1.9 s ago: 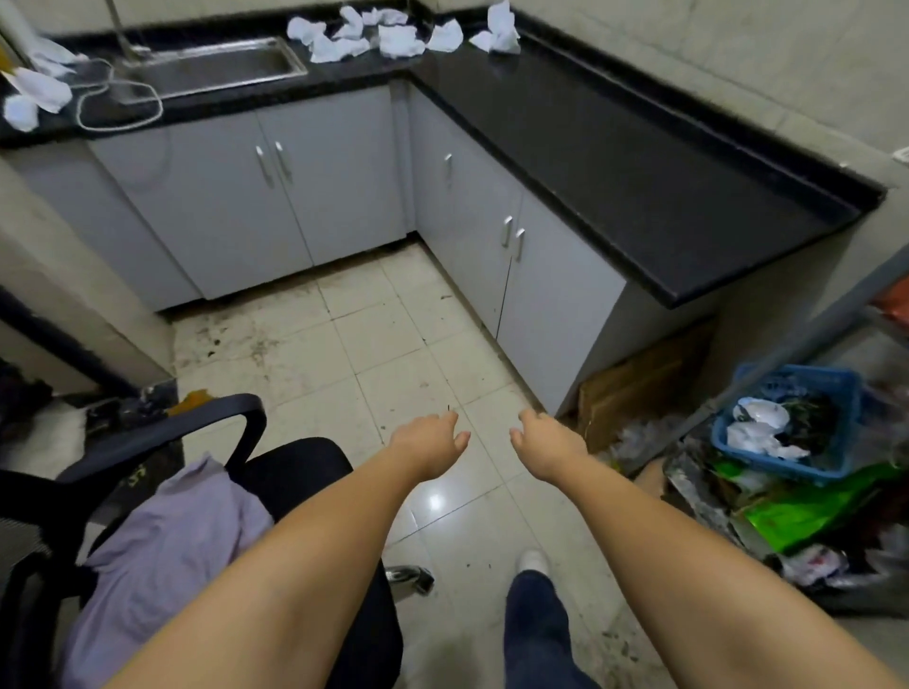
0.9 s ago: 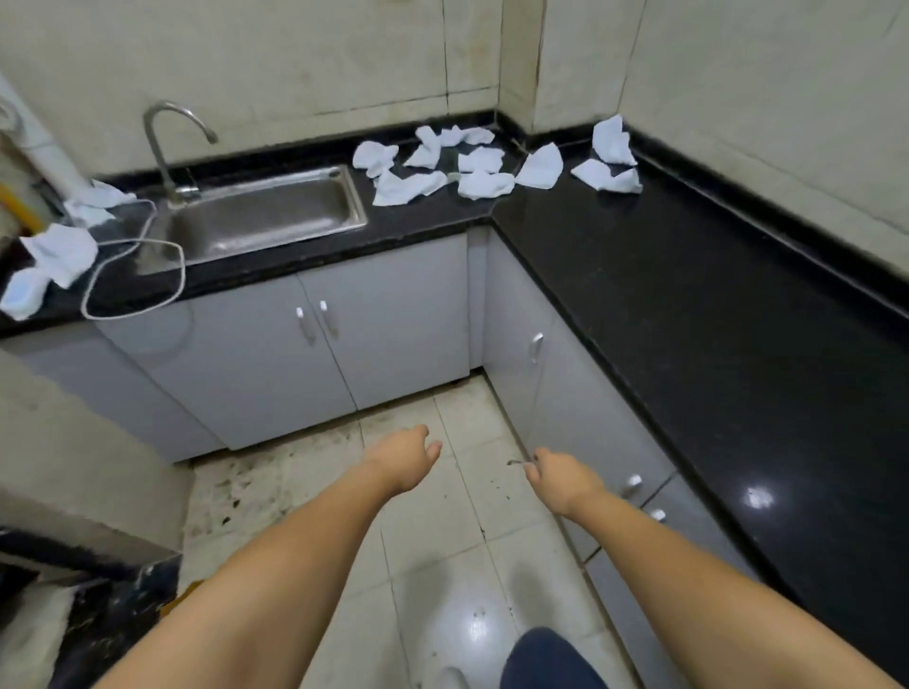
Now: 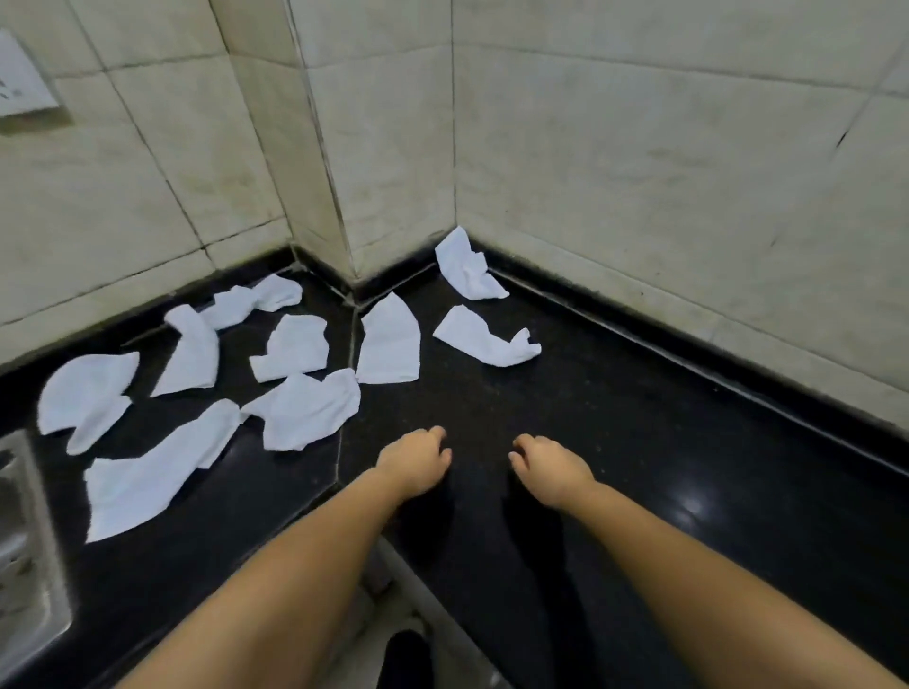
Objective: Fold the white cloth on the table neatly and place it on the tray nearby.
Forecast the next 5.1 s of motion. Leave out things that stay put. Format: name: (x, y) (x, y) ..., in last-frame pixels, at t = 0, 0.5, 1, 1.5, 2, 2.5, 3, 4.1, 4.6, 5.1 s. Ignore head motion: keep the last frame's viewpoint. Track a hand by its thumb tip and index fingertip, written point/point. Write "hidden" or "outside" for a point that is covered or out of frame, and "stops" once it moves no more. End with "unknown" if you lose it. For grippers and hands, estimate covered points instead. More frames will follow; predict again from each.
white cloth: (483, 340) (471, 329) (530, 323) (531, 349) (502, 457) (509, 454) (513, 472) (588, 395) (556, 473) (563, 468)
left hand: (450, 447)/(441, 434) (521, 341)/(540, 325) (515, 272)/(509, 275) (465, 336)/(466, 340) (441, 437)/(440, 442) (461, 399)/(460, 395) (561, 442)/(602, 458) (548, 410)/(556, 404) (536, 445)/(532, 442) (556, 426)/(555, 412)
right hand: (511, 447)/(515, 442) (534, 357)/(534, 354) (574, 308)/(580, 316) (600, 358)/(596, 358) (580, 485)/(571, 484) (584, 443)/(582, 444) (567, 488)/(576, 500) (616, 442)/(609, 432) (603, 480)/(598, 472) (616, 454)/(625, 445)

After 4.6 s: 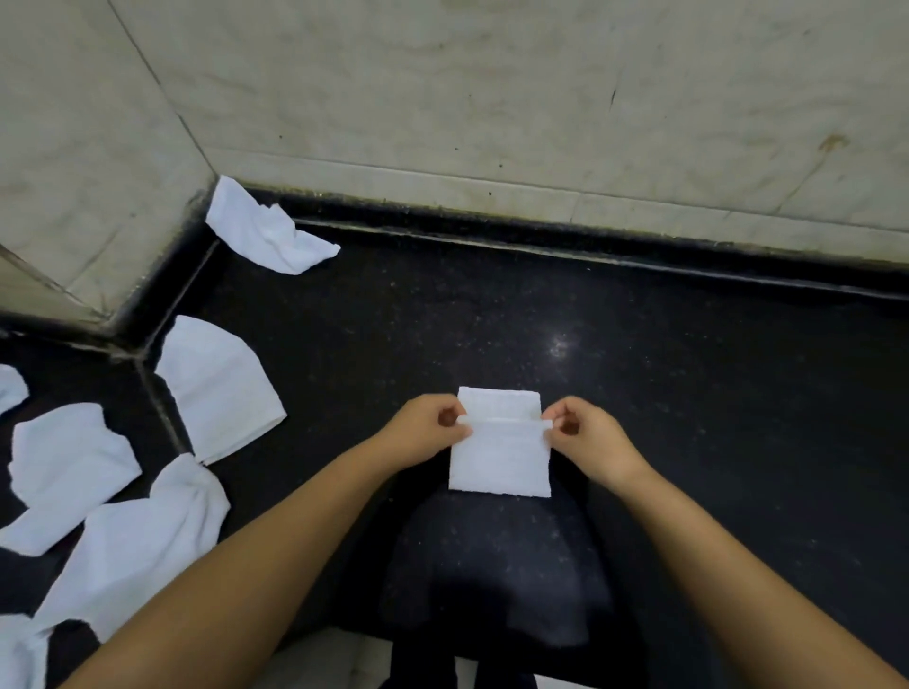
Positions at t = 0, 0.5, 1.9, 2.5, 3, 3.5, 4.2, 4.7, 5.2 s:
white cloth: (500, 445) (499, 423) (504, 425) (670, 514) outside outside hidden outside outside
left hand: (469, 430)/(464, 430) (475, 391)/(465, 375) (472, 416)/(462, 413) (598, 450)/(581, 422) outside outside unknown
right hand: (550, 431)/(543, 426) (546, 391)/(547, 375) (529, 420)/(531, 421) (703, 482)/(681, 467) outside unknown

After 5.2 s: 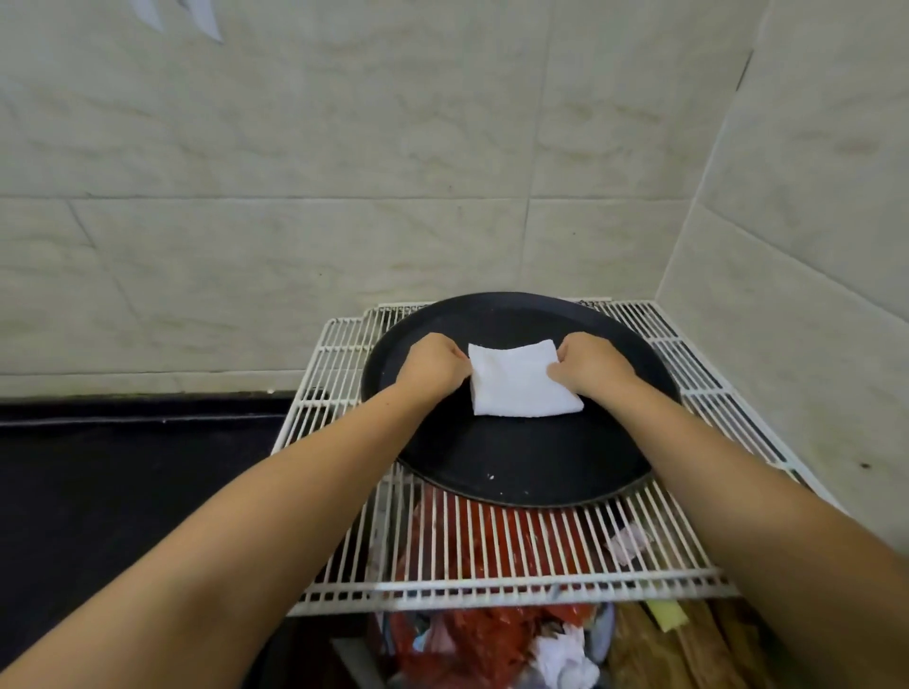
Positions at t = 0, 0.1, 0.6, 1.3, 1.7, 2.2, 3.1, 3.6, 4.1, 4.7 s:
white cloth: (518, 381) (519, 380) (480, 422) hidden hidden hidden hidden hidden hidden hidden
left hand: (459, 365)/(465, 373) (460, 364)/(463, 366) (75, 451)/(95, 438) outside outside outside outside outside outside outside
right hand: (561, 365)/(568, 371) (559, 361)/(567, 365) (179, 420)/(185, 400) outside outside outside outside outside outside outside

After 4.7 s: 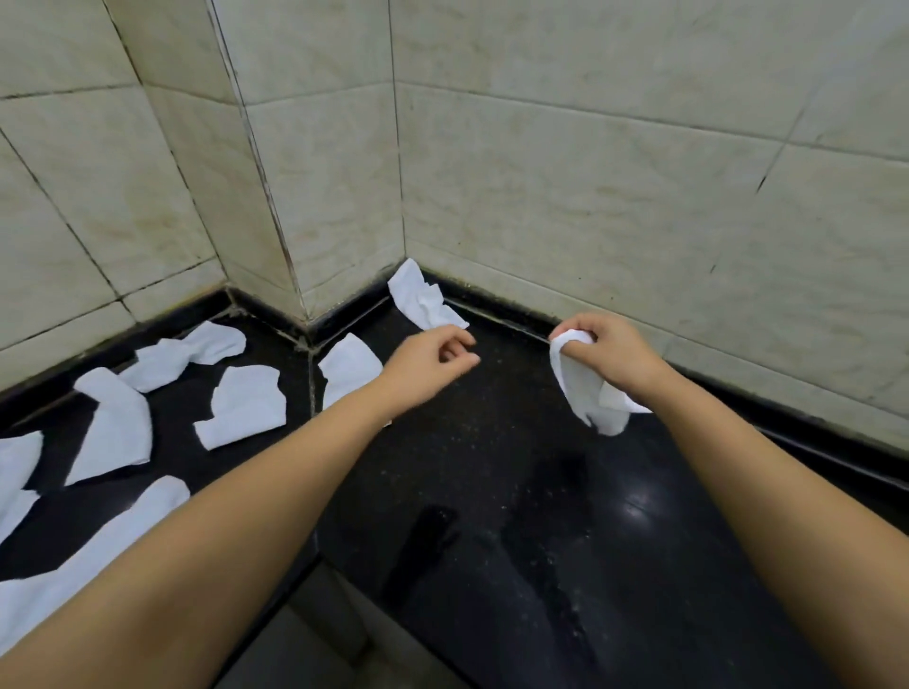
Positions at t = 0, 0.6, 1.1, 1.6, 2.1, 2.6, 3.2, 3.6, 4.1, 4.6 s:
white cloth: (588, 386) (549, 421) (501, 476) (490, 512) (490, 534) (478, 517) (538, 479) (592, 421) (561, 523) (558, 521)
left hand: (473, 357)/(474, 350) (468, 361)/(459, 386) (448, 498)/(444, 512) (430, 476)/(426, 484) (555, 493)/(588, 486) (559, 480)/(568, 480) (565, 417)/(562, 419) (554, 435)/(555, 437) (536, 512)/(535, 515) (543, 472)/(544, 459)
right hand: (564, 342)/(550, 343) (607, 359)/(604, 360) (584, 499)/(582, 497) (558, 489)/(575, 497) (563, 526)/(571, 528) (566, 526)/(571, 537) (614, 450)/(613, 441) (622, 459)/(624, 459) (606, 545)/(605, 546) (607, 496)/(612, 492)

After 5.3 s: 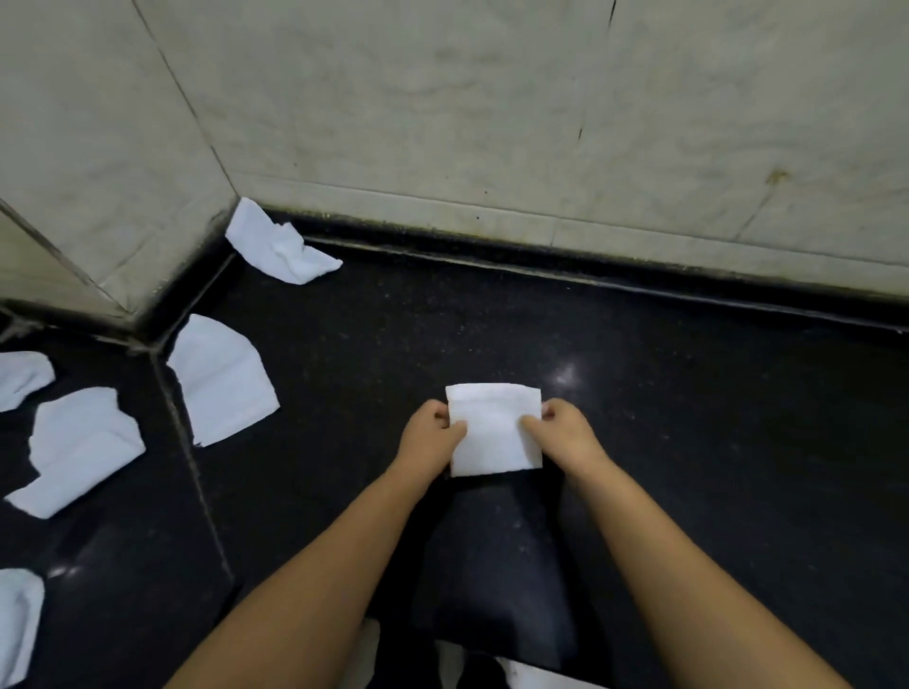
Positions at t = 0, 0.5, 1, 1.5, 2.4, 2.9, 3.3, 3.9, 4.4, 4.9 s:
white cloth: (494, 428) (626, 541) outside hidden outside outside outside hidden hidden hidden
left hand: (463, 423)/(457, 419) (582, 505)/(590, 498) outside unknown
right hand: (526, 418)/(527, 420) (673, 535)/(657, 518) outside unknown

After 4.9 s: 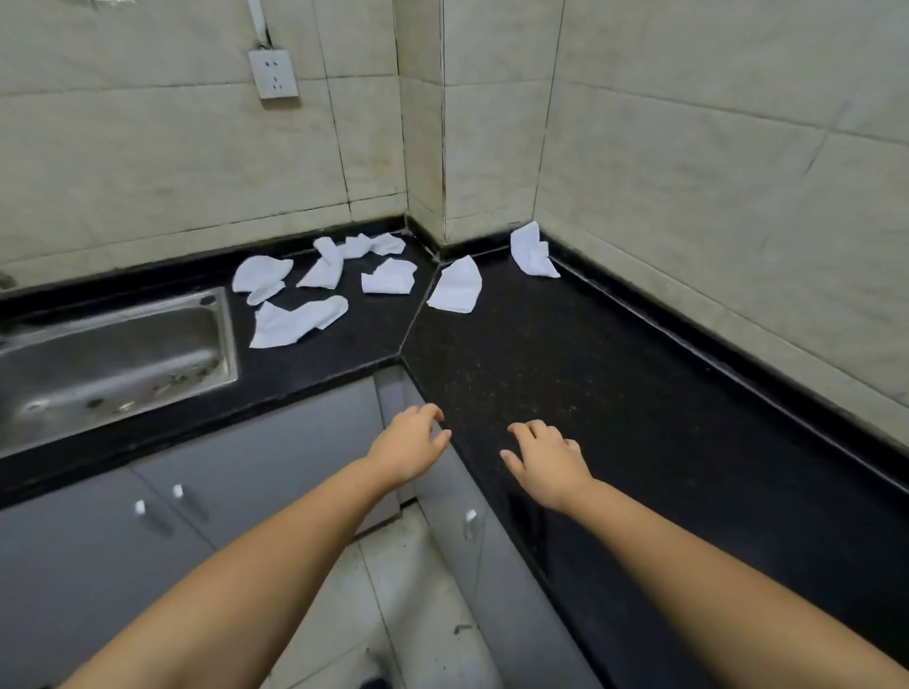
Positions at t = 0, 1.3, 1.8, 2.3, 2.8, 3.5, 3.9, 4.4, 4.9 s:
white cloth: (456, 287) (458, 277) (482, 283) (525, 256) (497, 337) (511, 351) (513, 366) (535, 312) (532, 317)
left hand: (447, 427)/(440, 418) (456, 301)/(459, 303) (488, 249)/(488, 263) (507, 211)/(503, 221) (456, 328)/(454, 332) (499, 317)/(510, 314) (555, 366)/(577, 382) (570, 288)/(573, 292) (508, 330)/(508, 329)
right hand: (504, 447)/(510, 425) (465, 298)/(466, 303) (513, 280)/(512, 282) (595, 240)/(590, 253) (528, 386)/(526, 393) (562, 364)/(570, 373) (543, 384)/(552, 396) (590, 312)/(585, 306) (535, 356)/(531, 344)

